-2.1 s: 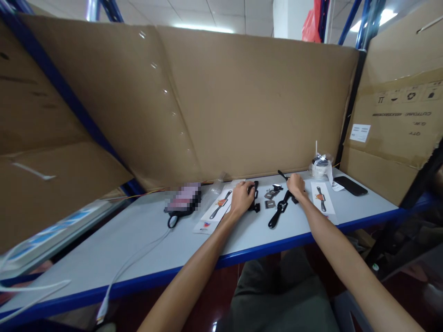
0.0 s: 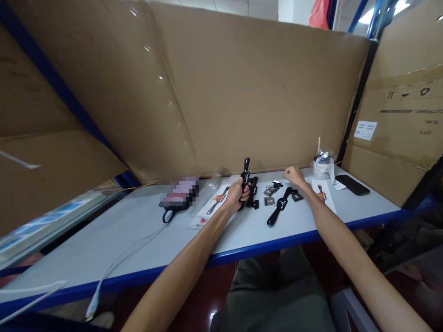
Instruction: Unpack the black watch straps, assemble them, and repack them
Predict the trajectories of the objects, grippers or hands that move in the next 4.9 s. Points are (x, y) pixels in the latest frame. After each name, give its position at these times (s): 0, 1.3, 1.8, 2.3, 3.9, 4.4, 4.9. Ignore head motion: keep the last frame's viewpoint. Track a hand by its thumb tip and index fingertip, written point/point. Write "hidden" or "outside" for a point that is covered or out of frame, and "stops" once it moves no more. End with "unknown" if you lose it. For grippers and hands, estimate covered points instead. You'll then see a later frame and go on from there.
black watch strap: (245, 178) (249, 176) (251, 178) hidden (256, 179) (258, 180) (249, 180)
small gray metal plate: (278, 184) (276, 190) (265, 180) (264, 174) (254, 179) (255, 179) (247, 179)
right hand: (283, 177)/(285, 180) (275, 194)/(279, 190) (261, 179)/(266, 180) (267, 169)/(268, 174) (259, 178)/(263, 180) (261, 177)/(264, 180) (281, 175)/(278, 177)

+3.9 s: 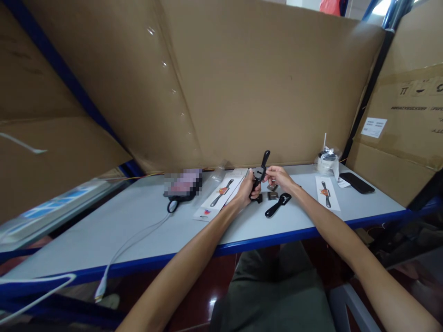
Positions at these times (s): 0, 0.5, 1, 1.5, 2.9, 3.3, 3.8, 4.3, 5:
black watch strap: (260, 172) (262, 173) (252, 173) (255, 173) (264, 188) (266, 175) (261, 170) (261, 170) (266, 173)
small black mount piece: hidden hidden (288, 181) (289, 181) (265, 182) (267, 173) (260, 170) (260, 170) (264, 172)
left hand: (254, 167)/(260, 180) (262, 172)/(260, 180) (253, 172)/(254, 177) (255, 173)/(256, 178) (269, 184)/(263, 189) (266, 175)/(261, 183) (263, 169)/(260, 179) (263, 169)/(261, 178) (266, 172)/(266, 181)
right hand: (263, 171)/(267, 173) (265, 170)/(268, 173) (284, 169)/(281, 171) (287, 183)/(289, 180) (266, 181)/(262, 181) (272, 168)/(270, 170) (263, 170)/(266, 172) stops

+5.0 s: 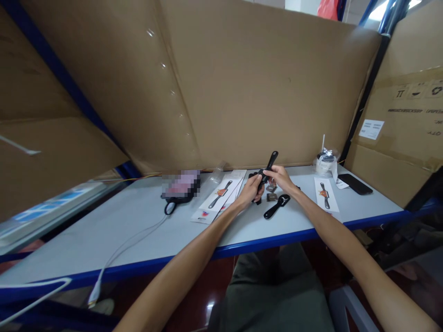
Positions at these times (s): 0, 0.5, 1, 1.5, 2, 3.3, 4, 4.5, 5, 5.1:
left hand: (265, 173)/(265, 182) (267, 176)/(264, 184) (267, 175)/(265, 184) (267, 176)/(265, 184) (267, 176)/(265, 183) (262, 171)/(256, 180) (262, 171)/(257, 180) (261, 171)/(257, 180) (262, 175)/(260, 183) (262, 176)/(261, 184)
right hand: (262, 171)/(266, 175) (263, 173)/(266, 175) (262, 171)/(267, 176) (263, 171)/(267, 175) (262, 171)/(266, 174) (284, 161)/(282, 167) (278, 184)/(276, 185) (279, 170)/(276, 165) (265, 174)/(258, 171) (265, 174)/(259, 171)

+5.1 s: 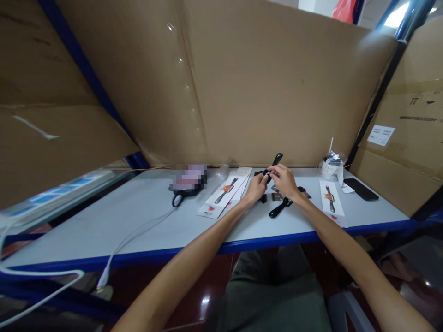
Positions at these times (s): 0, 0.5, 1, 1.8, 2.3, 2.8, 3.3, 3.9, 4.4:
right hand: (272, 174)/(265, 170) (270, 175)/(263, 175) (266, 171)/(270, 174) (265, 176)/(265, 180) (267, 172)/(267, 179) (264, 176)/(265, 182) (269, 174)/(268, 176) (266, 173)/(266, 175) (270, 172)/(267, 180)

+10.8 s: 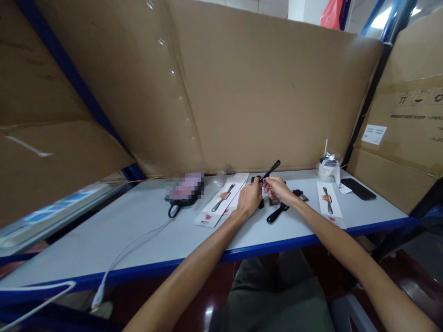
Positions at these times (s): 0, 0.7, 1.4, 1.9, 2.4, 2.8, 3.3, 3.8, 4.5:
small black mount piece: hidden hidden hidden hidden (256, 172) (261, 174) (266, 178) (263, 176) hidden
left hand: (260, 185)/(260, 184) (258, 184)/(258, 183) (259, 185)/(259, 185) (260, 185)/(260, 185) (258, 174)/(254, 181) (265, 177)/(260, 183) (268, 181)/(266, 187) (263, 180)/(263, 186) (258, 188)/(261, 185)
right hand: (264, 177)/(263, 186) (261, 182)/(264, 178) (263, 181)/(264, 180) (265, 179)/(265, 186) (277, 165)/(275, 176) (271, 170)/(268, 178) (268, 174)/(269, 181) (274, 168)/(274, 178) (266, 176)/(265, 186)

